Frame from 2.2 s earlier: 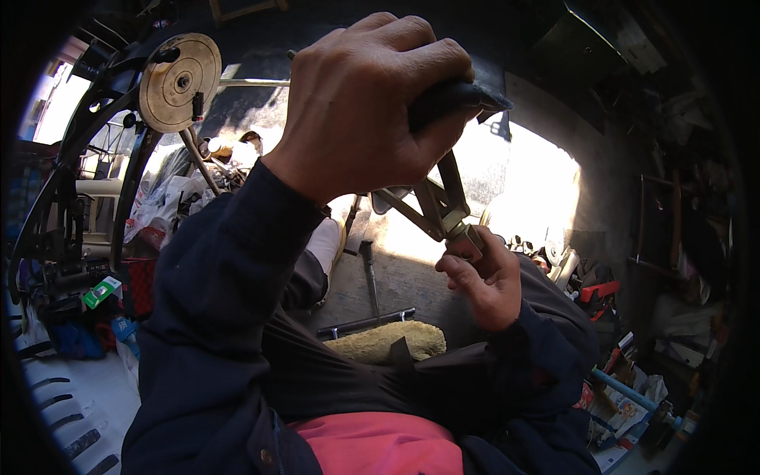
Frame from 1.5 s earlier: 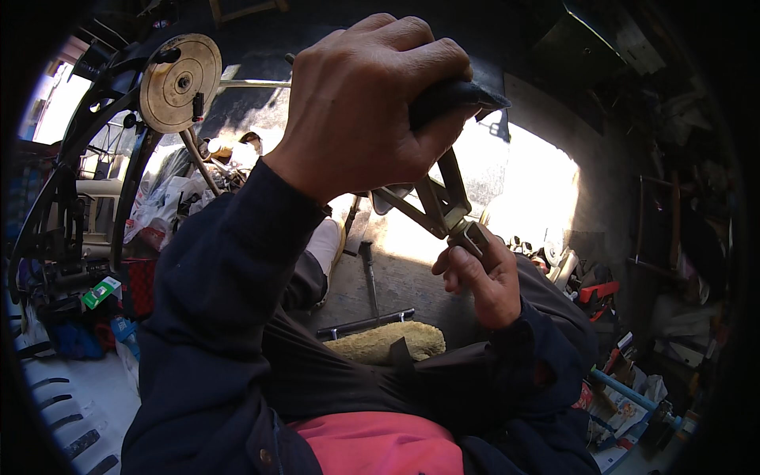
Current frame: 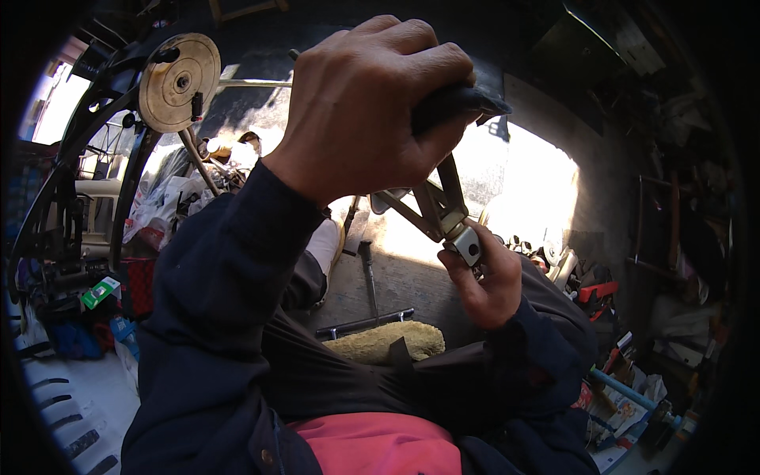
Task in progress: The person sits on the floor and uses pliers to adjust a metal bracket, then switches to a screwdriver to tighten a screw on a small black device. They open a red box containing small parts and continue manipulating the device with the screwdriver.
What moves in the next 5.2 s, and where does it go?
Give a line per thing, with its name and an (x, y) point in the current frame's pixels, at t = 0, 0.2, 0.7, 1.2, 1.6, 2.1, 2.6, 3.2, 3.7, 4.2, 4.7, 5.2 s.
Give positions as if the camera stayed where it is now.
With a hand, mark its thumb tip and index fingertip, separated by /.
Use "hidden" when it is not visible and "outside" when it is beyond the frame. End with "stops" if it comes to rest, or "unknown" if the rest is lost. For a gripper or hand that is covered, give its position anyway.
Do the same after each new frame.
right hand: (445, 254)/(454, 226) (450, 255)/(448, 229) (473, 235)/(436, 248) (462, 243)/(438, 242) (468, 240)/(434, 251) (461, 245)/(437, 250) (461, 245)/(437, 250) (469, 238)/(434, 252) (455, 250)/(437, 253) (446, 255)/(442, 250) stops

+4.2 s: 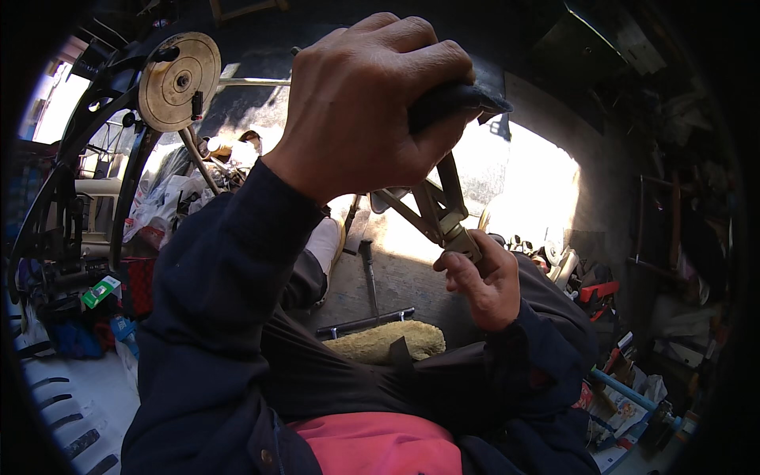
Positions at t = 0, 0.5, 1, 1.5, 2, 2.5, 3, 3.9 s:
right hand: (447, 255)/(442, 249) (451, 252)/(443, 243) (451, 252)/(440, 244) (451, 253)/(440, 242) (446, 257)/(443, 243) (457, 252)/(444, 236) (473, 236)/(434, 255) (478, 233)/(436, 250)

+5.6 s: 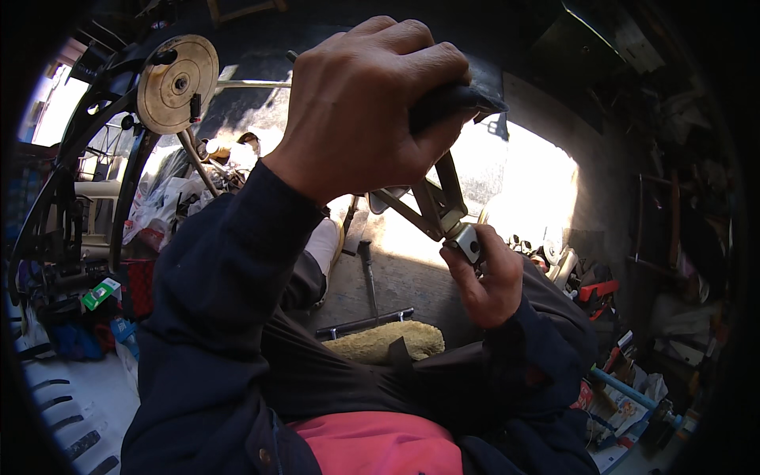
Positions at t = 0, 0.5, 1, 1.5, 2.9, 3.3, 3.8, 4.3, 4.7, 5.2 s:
right hand: (448, 252)/(458, 235) (470, 236)/(433, 250) (441, 257)/(453, 234) (442, 255)/(438, 240) (444, 252)/(453, 226) (473, 233)/(435, 248) (443, 255)/(454, 231) (477, 230)/(434, 250) (449, 253)/(453, 234) (480, 229)/(437, 249)

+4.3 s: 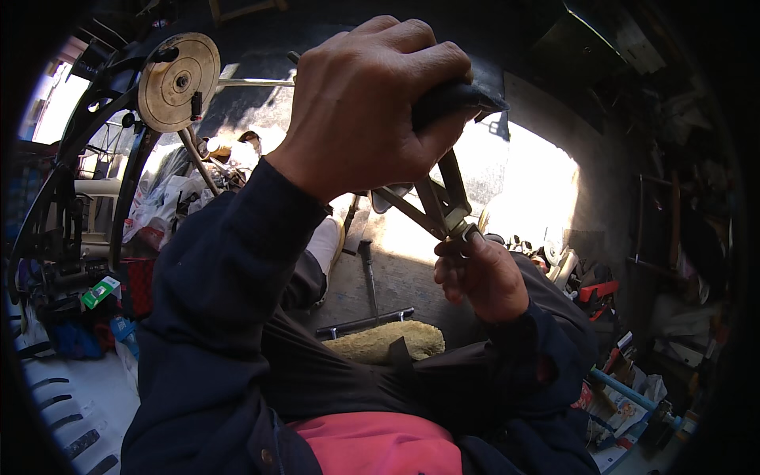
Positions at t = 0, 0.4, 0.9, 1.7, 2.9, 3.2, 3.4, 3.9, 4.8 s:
right hand: (479, 230)/(435, 250) (450, 253)/(455, 234) (481, 229)/(438, 249) (461, 245)/(439, 248) (484, 229)/(435, 246) (473, 238)/(431, 252) (477, 234)/(433, 252) (484, 230)/(432, 256) (477, 238)/(434, 252)

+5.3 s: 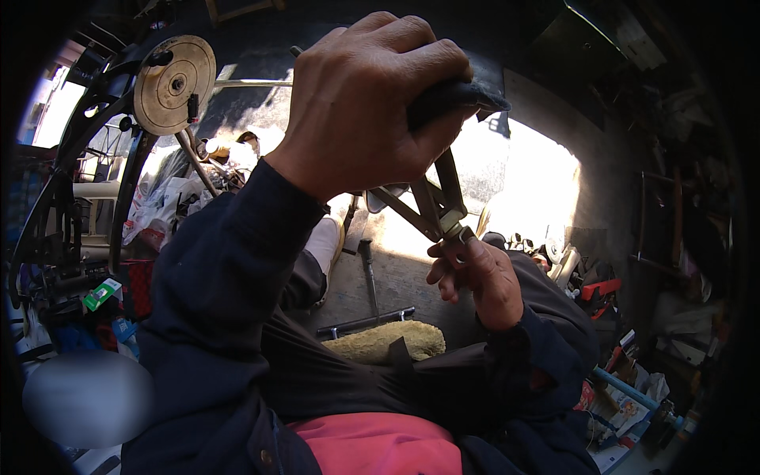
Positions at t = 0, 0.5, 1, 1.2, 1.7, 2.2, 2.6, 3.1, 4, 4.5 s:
left hand: (465, 110)/(457, 81) (463, 111)/(460, 83) (463, 113)/(463, 89) (465, 113)/(467, 89) (468, 112)/(469, 90) stops

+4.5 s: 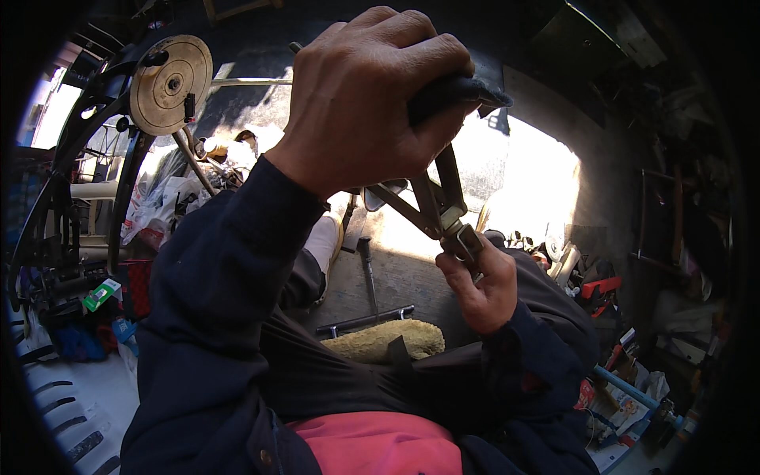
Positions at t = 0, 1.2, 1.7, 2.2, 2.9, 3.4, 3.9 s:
right hand: (442, 260)/(445, 241) (470, 239)/(434, 247) (469, 240)/(430, 252) (468, 242)/(432, 248) (460, 247)/(434, 241) stops

